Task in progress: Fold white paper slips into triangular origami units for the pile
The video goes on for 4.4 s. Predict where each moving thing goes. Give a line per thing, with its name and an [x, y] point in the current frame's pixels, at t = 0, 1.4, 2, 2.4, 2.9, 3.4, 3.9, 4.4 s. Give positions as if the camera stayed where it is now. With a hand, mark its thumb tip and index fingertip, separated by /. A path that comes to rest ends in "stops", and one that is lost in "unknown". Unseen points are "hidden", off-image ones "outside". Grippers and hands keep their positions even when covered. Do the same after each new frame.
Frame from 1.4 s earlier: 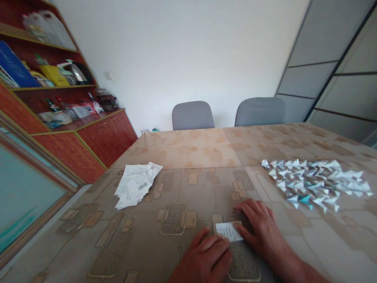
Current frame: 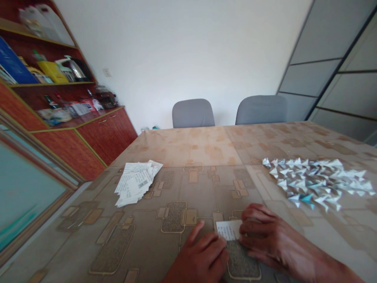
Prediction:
white printed paper slip: [230, 230] [227, 222] [232, 241] [230, 237] [230, 230] [228, 226] stops
left hand: [226, 260]/[227, 254] [225, 240]/[223, 231] [226, 235]/[220, 240] [224, 243]/[218, 243] [224, 240]/[220, 238] [221, 234]/[219, 223] outside/[232, 235] outside/[229, 233]
right hand: [245, 248]/[252, 257] [244, 229]/[244, 236] [237, 242]/[224, 236] [237, 240]/[242, 248] [241, 238]/[239, 241] [237, 222]/[245, 233] stops

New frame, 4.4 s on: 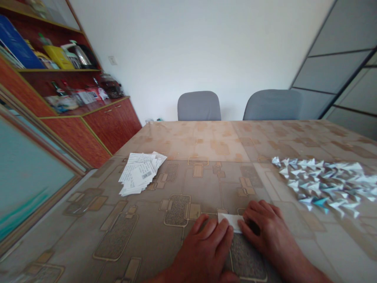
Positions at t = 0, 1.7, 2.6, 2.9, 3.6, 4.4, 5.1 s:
white printed paper slip: [232, 222] [232, 224] [232, 223] [235, 223] [234, 213] [233, 218] [230, 209]
left hand: outside/[233, 231] [234, 273]/[223, 239] [219, 234]/[218, 229] [230, 225]/[227, 237] [233, 221]/[233, 223] [226, 224]/[219, 236] [226, 216]/[226, 219]
right hand: [241, 220]/[247, 230] [247, 238]/[255, 247] [243, 220]/[245, 227] [248, 219]/[248, 225] [245, 219]/[248, 229] [238, 227]/[240, 229] [245, 220]/[243, 216]

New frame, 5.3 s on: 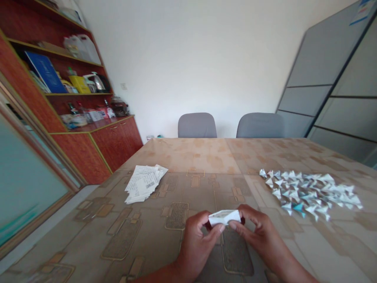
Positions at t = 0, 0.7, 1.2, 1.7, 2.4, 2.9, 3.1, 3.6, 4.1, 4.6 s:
white printed paper slip: [224, 217] [228, 216] [226, 218] [228, 225] [227, 228] [224, 230] [224, 232] [230, 230] [234, 235] [227, 224]
left hand: [221, 224]/[219, 233] [219, 218]/[216, 225] [217, 218]/[216, 226] [224, 228]/[225, 234] [230, 235]/[226, 237] [223, 236]/[224, 239] [225, 236]/[225, 238] [228, 235]/[228, 248] [226, 239]/[227, 246] [227, 228]/[222, 234]
right hand: [229, 220]/[237, 233] [234, 222]/[241, 234] [238, 222]/[238, 230] [230, 228]/[230, 237] [230, 227]/[237, 239] [229, 228]/[232, 234] [228, 227]/[233, 235] [228, 226]/[234, 236] [225, 226]/[234, 238] [236, 231]/[238, 231]

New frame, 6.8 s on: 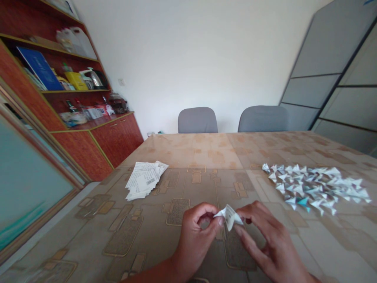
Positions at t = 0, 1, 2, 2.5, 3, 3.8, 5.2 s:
white printed paper slip: [229, 216] [230, 222] [235, 232] [225, 219] [223, 231] stops
left hand: [221, 218]/[220, 222] [231, 226]/[225, 235] [229, 228]/[229, 233] [223, 217]/[221, 223] [215, 227]/[218, 223] [225, 234]/[222, 238] [221, 232]/[224, 236]
right hand: [239, 226]/[234, 225] [234, 219]/[238, 229] [229, 218]/[234, 229] [233, 226]/[228, 222] [228, 227]/[234, 236] [229, 230]/[231, 238] [229, 230]/[229, 236]

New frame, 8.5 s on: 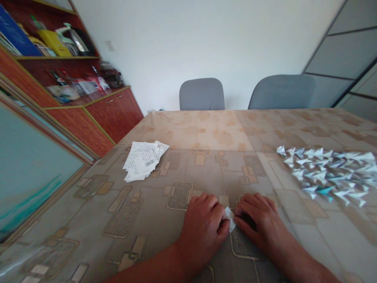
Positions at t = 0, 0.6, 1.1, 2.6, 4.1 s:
left hand: [223, 218]/[222, 223] [223, 218]/[222, 223] [223, 218]/[222, 222] [224, 230]/[228, 221] [233, 220]/[228, 225]
right hand: [237, 216]/[239, 222] [240, 214]/[241, 220] [236, 215]/[238, 220] [232, 209]/[229, 208] [234, 213]/[238, 225]

